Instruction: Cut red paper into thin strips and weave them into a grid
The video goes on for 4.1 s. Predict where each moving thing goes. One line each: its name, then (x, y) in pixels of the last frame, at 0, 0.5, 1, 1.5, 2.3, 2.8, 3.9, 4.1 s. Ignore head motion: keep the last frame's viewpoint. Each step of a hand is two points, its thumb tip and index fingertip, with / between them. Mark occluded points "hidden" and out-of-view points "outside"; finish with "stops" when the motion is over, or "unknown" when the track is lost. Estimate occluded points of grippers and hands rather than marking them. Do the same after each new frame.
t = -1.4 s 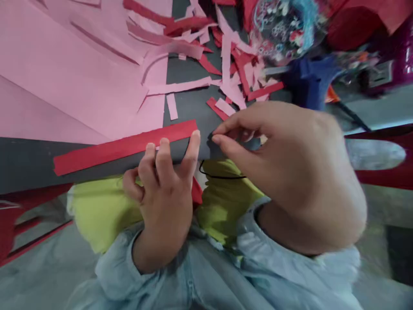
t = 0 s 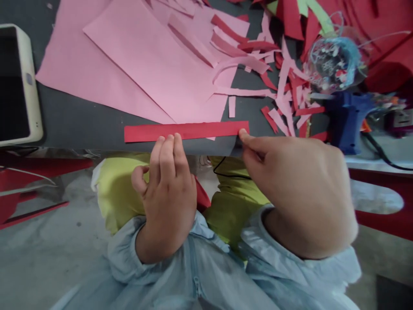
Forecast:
long red paper strip: (187, 131) (188, 132) (187, 132) (175, 133) hidden hidden hidden (226, 131)
left hand: (181, 168)/(179, 137) (157, 175)/(151, 140) (152, 174)/(138, 140) (150, 168)/(140, 139) unknown
right hand: (248, 143)/(247, 150) (246, 146)/(248, 154) (244, 141)/(248, 154) (173, 139)/(170, 139) unknown

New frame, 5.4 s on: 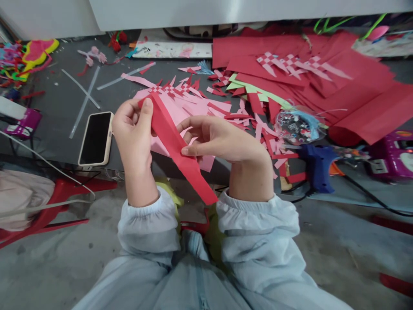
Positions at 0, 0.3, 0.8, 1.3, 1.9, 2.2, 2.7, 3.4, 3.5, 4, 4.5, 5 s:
long red paper strip: (179, 148) (185, 155) (187, 156) (193, 154) (195, 154) (195, 150) (196, 149) (193, 146) (192, 146) (189, 143) (191, 147) (192, 145)
left hand: (149, 95)/(149, 110) (169, 100)/(163, 115) (190, 116)/(183, 124) (189, 119)/(186, 123) (189, 117)/(187, 122) (191, 113)/(184, 118) (192, 110)/(182, 117) (189, 110)/(185, 112) (186, 110)/(185, 111) (185, 109)/(183, 110) (186, 102)/(181, 110) (189, 104)/(183, 113)
right hand: (182, 155)/(177, 137) (178, 140)/(180, 134) (187, 116)/(192, 118) (187, 119)/(191, 117) (188, 117)/(193, 117) (188, 117)/(192, 115) (188, 112)/(191, 113) (189, 108)/(193, 109) (189, 112)/(192, 110) (187, 110)/(192, 111) stops

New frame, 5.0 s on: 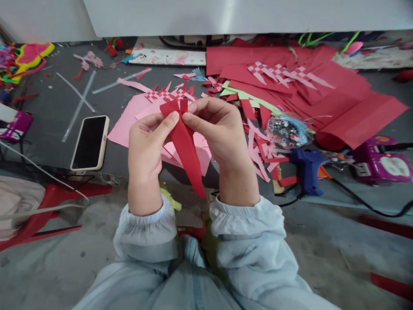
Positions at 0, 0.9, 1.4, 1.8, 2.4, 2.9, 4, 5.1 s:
long red paper strip: (187, 150) (184, 155) (194, 156) (193, 159) (191, 162) (181, 163) (170, 166) (173, 165)
left hand: (183, 110)/(178, 118) (182, 117)/(180, 122) (191, 115)/(188, 122) (195, 121)/(191, 130) (188, 130)/(187, 138) (177, 131)/(179, 135) (167, 136)/(168, 139) (169, 137)/(170, 140)
right hand: (181, 115)/(187, 117) (179, 123)/(183, 121) (186, 120)/(190, 120) (189, 128)/(194, 128) (187, 132)/(192, 133) (175, 136)/(186, 134) (165, 137)/(176, 137) (169, 138)/(178, 137)

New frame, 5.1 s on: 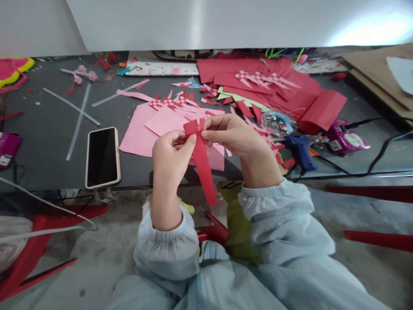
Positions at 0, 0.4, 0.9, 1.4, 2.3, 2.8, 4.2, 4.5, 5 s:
long red paper strip: (203, 163) (203, 162) (204, 162) (204, 162) (205, 162) (206, 161) (205, 156) (209, 153) (220, 148)
left hand: (196, 137)/(195, 140) (196, 136)/(195, 140) (197, 136)/(196, 140) (196, 136)/(195, 140) (197, 135)/(196, 139) (197, 134)/(196, 138) (199, 126)/(199, 128) (205, 122)/(203, 126) (218, 121)/(208, 122)
right hand: (199, 137)/(202, 136) (199, 137)/(203, 137) (198, 137)/(202, 136) (198, 137)/(202, 135) (198, 136)/(202, 134) (198, 136)/(202, 133) (196, 129)/(204, 129) (203, 128)/(205, 130) (222, 123)/(218, 126)

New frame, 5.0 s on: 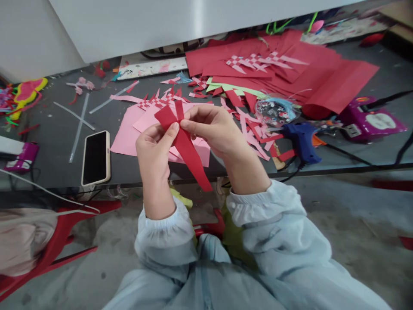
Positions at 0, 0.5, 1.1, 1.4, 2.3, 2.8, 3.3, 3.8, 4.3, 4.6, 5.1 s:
long red paper strip: (186, 147) (181, 149) (180, 149) (177, 145) (171, 143) (170, 140) (169, 137) (169, 137) (168, 138) (167, 136) (167, 134)
left hand: (180, 121)/(175, 123) (179, 124)/(175, 128) (177, 122)/(172, 128) (175, 122)/(173, 126) (170, 119)/(164, 129) (168, 119)/(164, 128) (170, 120)/(166, 127) (167, 120)/(164, 126) stops
right hand: (177, 124)/(184, 125) (175, 127)/(181, 128) (171, 127)/(177, 128) (171, 125)/(178, 126) (166, 128)/(171, 129) (165, 125)/(170, 126) (168, 124)/(174, 126) (167, 126)/(172, 128) (167, 126)/(172, 127) (166, 127)/(173, 129) (166, 130)/(173, 130)

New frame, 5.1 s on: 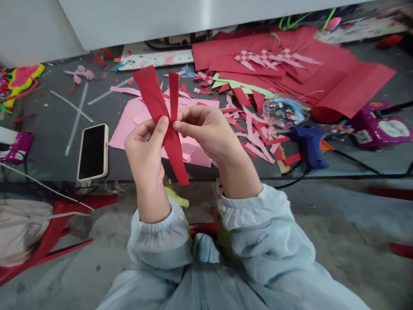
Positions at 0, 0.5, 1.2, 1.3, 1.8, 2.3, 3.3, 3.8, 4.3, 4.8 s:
long red paper strip: (169, 130) (169, 128) (168, 126) (167, 120) (163, 115) stops

